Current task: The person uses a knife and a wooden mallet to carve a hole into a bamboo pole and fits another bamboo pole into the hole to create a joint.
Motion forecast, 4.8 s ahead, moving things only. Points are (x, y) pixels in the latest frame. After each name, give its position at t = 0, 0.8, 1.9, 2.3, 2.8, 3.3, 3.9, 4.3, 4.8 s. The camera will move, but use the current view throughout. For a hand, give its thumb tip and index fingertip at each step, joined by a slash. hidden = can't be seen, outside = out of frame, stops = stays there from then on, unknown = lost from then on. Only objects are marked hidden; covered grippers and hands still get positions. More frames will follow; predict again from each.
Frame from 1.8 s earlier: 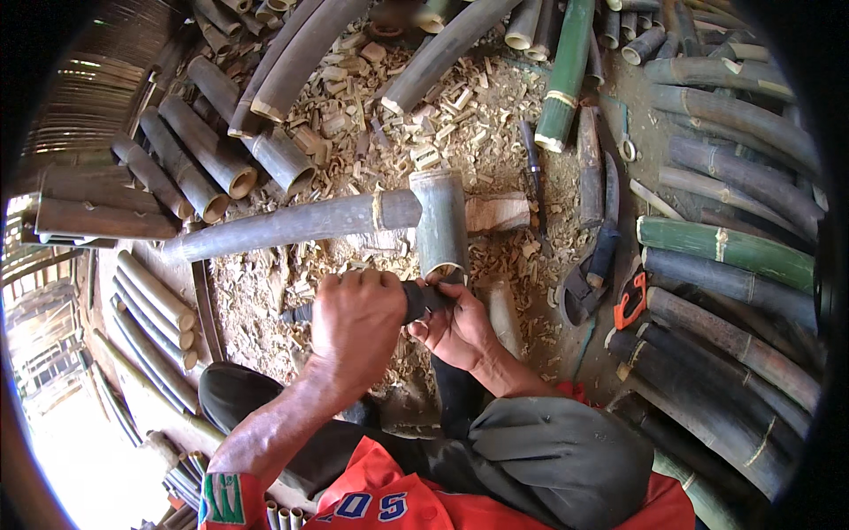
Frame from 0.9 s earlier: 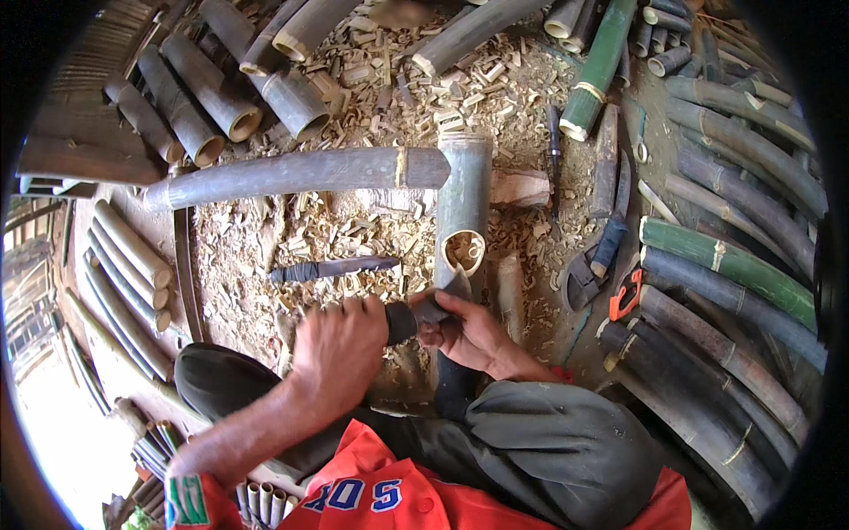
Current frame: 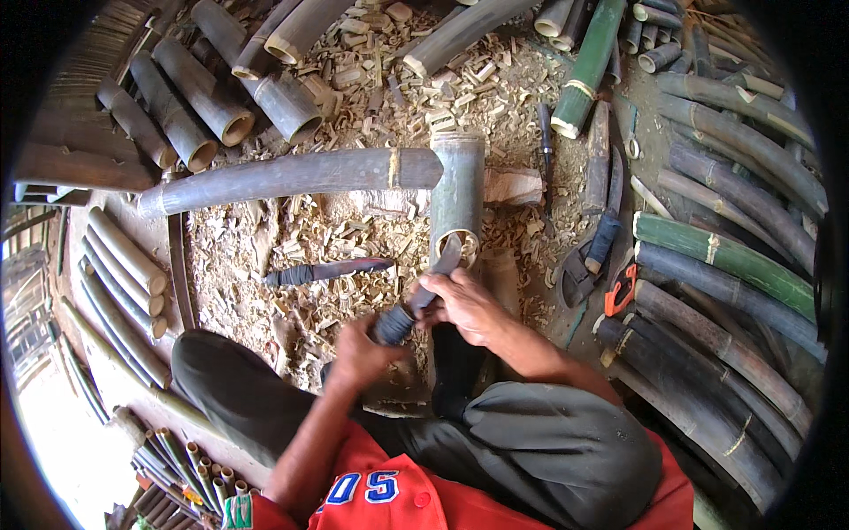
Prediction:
carving knife with black-wrapped wooden handle: (399, 319) (384, 287) (513, 205) (533, 272) (489, 221) (515, 308) (504, 315) (503, 312) (405, 346)
left hand: (406, 351)/(390, 331) (371, 318)/(349, 305) (517, 239)/(488, 170) (535, 290)/(567, 247) (529, 244)/(489, 164) (512, 328)/(549, 270) (501, 340)/(534, 292) (502, 333)/(530, 291) (389, 371)/(375, 328)
right hand: (428, 277)/(420, 289) (426, 258)/(410, 266) (502, 222)/(498, 218) (525, 254)/(528, 237) (505, 223)/(506, 217) (510, 316)/(513, 285) (504, 314)/(501, 286) (490, 304)/(483, 285) (447, 303)/(425, 313)

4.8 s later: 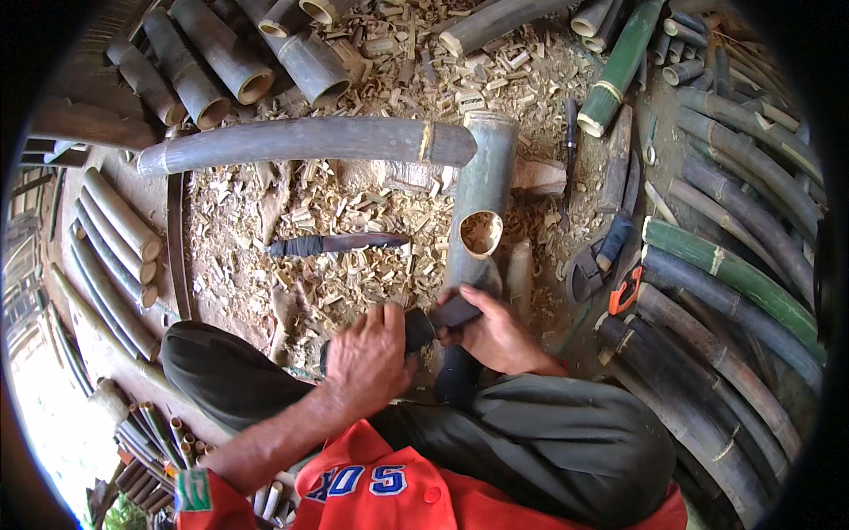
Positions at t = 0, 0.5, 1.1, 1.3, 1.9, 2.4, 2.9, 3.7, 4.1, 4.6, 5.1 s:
carving knife with black-wrapped wooden handle: (421, 327) (398, 294) (417, 296) (417, 298) (489, 331) (405, 252) (410, 275) (535, 294) (532, 194) (573, 247) (529, 190)
left hand: (401, 352)/(391, 307) (390, 325)/(382, 301) (381, 310)/(381, 293) (380, 316)/(380, 298) (501, 361)/(475, 332) (370, 265)/(364, 252) (394, 305)/(373, 287) (542, 314)/(587, 287) (540, 226)/(543, 152) (559, 266)/(608, 222) (541, 217)/(514, 140)
right hand: (467, 286)/(443, 295) (449, 259)/(433, 273) (456, 274)/(425, 280) (461, 272)/(432, 279) (494, 275)/(484, 298) (465, 232)/(444, 232) (443, 241)/(428, 246) (515, 284)/(512, 268) (521, 203)/(520, 192) (556, 233)/(567, 216) (518, 205)/(513, 193)

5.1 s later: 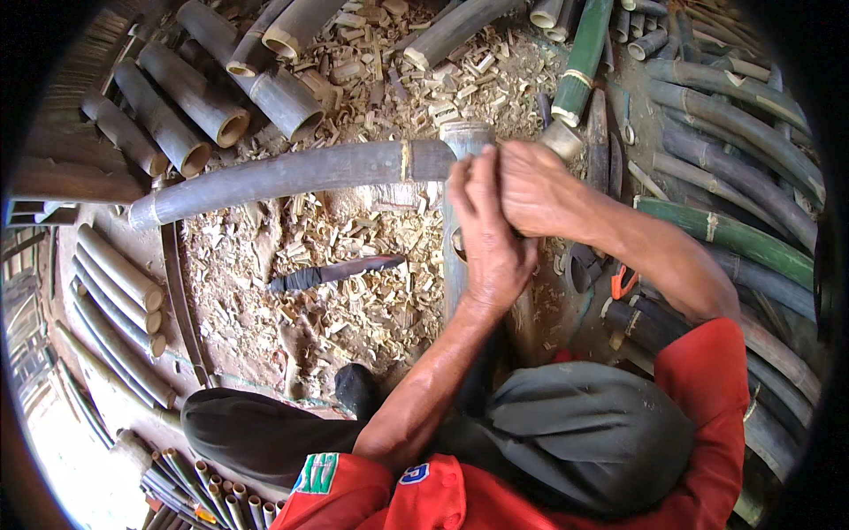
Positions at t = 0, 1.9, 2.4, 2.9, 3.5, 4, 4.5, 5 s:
carving knife with black-wrapped wooden handle: (515, 192) (423, 319) (438, 337) (509, 332) (444, 275) (414, 262) (495, 326) (408, 272)
left hand: (530, 217)/(492, 146) (392, 347)/(380, 322) (422, 371)/(402, 348) (527, 365)/(485, 346) (413, 311)/(400, 286) (369, 285)/(370, 261) (507, 357)/(482, 352) (381, 290)/(375, 270)
right hand: (507, 208)/(500, 196) (463, 284)/(437, 294) (469, 289)/(449, 301) (495, 282)/(494, 305) (471, 249)/(450, 251) (448, 256)/(428, 264) (486, 287)/(491, 293) (444, 246)/(425, 250)

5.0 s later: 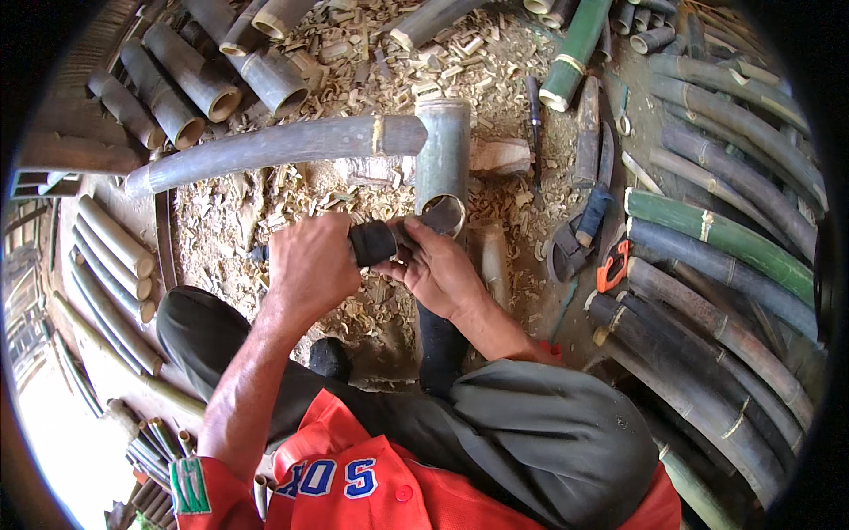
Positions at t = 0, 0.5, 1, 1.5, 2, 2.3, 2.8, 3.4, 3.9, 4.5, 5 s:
carving knife with black-wrapped wooden handle: (375, 242) (483, 304) (506, 178) (521, 202) (517, 232) (480, 289) (454, 292) (528, 238) (517, 253) (395, 320) (358, 243)
left hand: (347, 259)/(344, 239) (485, 338)/(504, 307) (515, 202)/(488, 126) (518, 226)/(544, 143) (521, 247)/(523, 166) (490, 303)/(532, 249) (449, 305)/(495, 280) (536, 252)/(534, 168) (529, 264)/(526, 191) (385, 343)/(370, 301) (339, 285)/(337, 265)
right hand: (413, 219)/(394, 222) (457, 286)/(451, 278) (479, 187)/(484, 183) (509, 198)/(511, 179) (506, 242)/(493, 221) (467, 280)/(463, 257) (465, 282)/(467, 260) (524, 254)/(504, 223) (505, 259)/(495, 235) (438, 281)/(419, 289) (407, 232)/(385, 250)

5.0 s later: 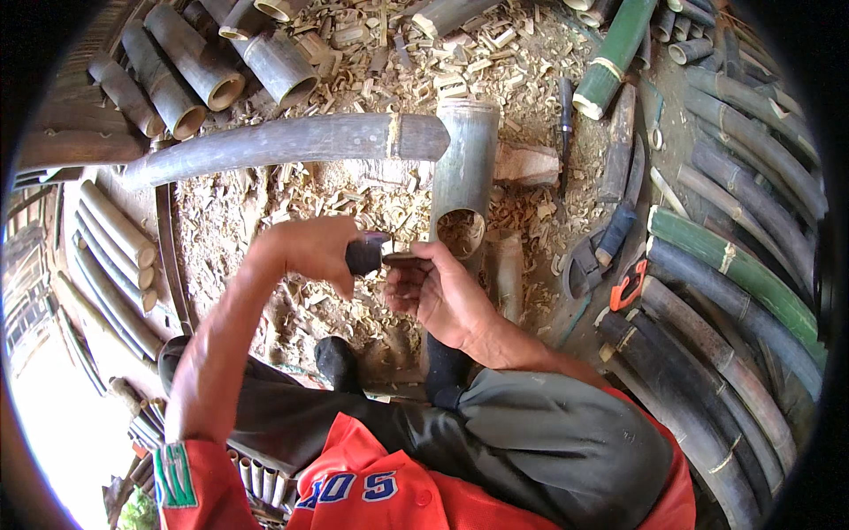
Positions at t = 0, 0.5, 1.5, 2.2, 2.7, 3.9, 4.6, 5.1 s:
carving knife with black-wrapped wooden handle: (367, 254) (551, 300) hidden (537, 304) stops
metal chisel with dark handle: (565, 130) (565, 130) (533, 198) (504, 254) (504, 224) (519, 182) (403, 178) (421, 191)
worn wooden club mallet: (511, 281) (511, 281) (511, 281) (552, 302) (592, 290) (638, 260) (602, 218) (390, 197)
left hand: (346, 297)/(345, 273) (470, 361)/(466, 292) (532, 281)/(529, 261) (537, 295)/(537, 274) (538, 257)/(535, 241) (577, 231)/(574, 230) (349, 160)/(379, 162) (380, 182)/(392, 175)
right hand: (421, 245)/(397, 263) (533, 283)/(555, 278) (541, 280)/(538, 274) (520, 370)/(551, 339) (558, 368)/(604, 337) (601, 344)/(656, 297) (575, 413)/(663, 303) (476, 356)/(368, 254)

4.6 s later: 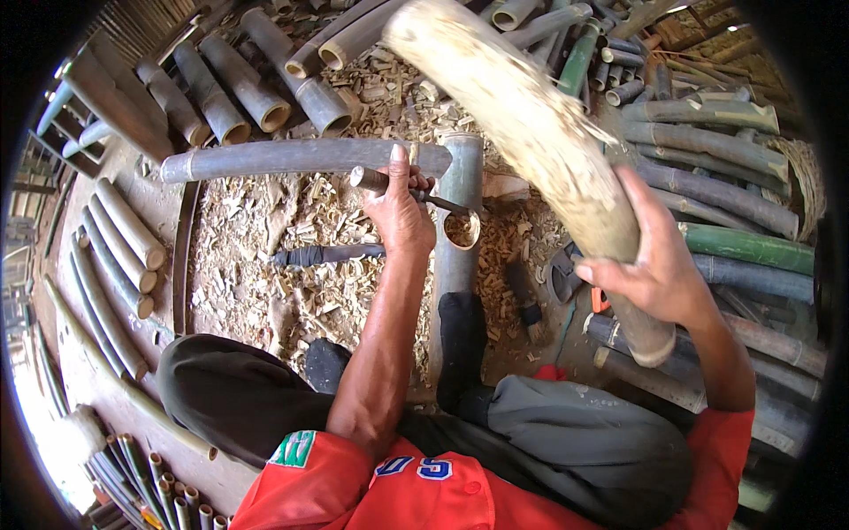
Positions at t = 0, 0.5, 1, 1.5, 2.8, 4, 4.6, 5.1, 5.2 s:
metal chisel with dark handle: (414, 193) (425, 206) (431, 217) (438, 229) (415, 194) (387, 300) stops
worn wooden club mallet: (557, 159) (431, 143) (474, 218) (438, 186) (505, 208) (510, 304) (510, 304) (510, 304) hidden
long gray-brown bamboo pole: (369, 26) (369, 26) (369, 26) (369, 26) (369, 26) (369, 26) outside (494, 10) (498, 18)
left hand: (393, 150)/(408, 161) (410, 170)/(415, 174) (439, 195)/(435, 182) (460, 220)/(457, 216) (430, 174)/(429, 168) (344, 82)/(317, 48) (362, 50)/(337, 53) (401, 85)/(380, 92) (386, 115)/(389, 131)
right hand: (586, 270)/(602, 168) (502, 219)/(462, 96) (507, 242)/(441, 161) (511, 228)/(456, 131) (519, 276)/(543, 188) (404, 351)/(399, 335) (403, 321)/(402, 311) (417, 295)/(412, 285) (449, 249)/(450, 233)

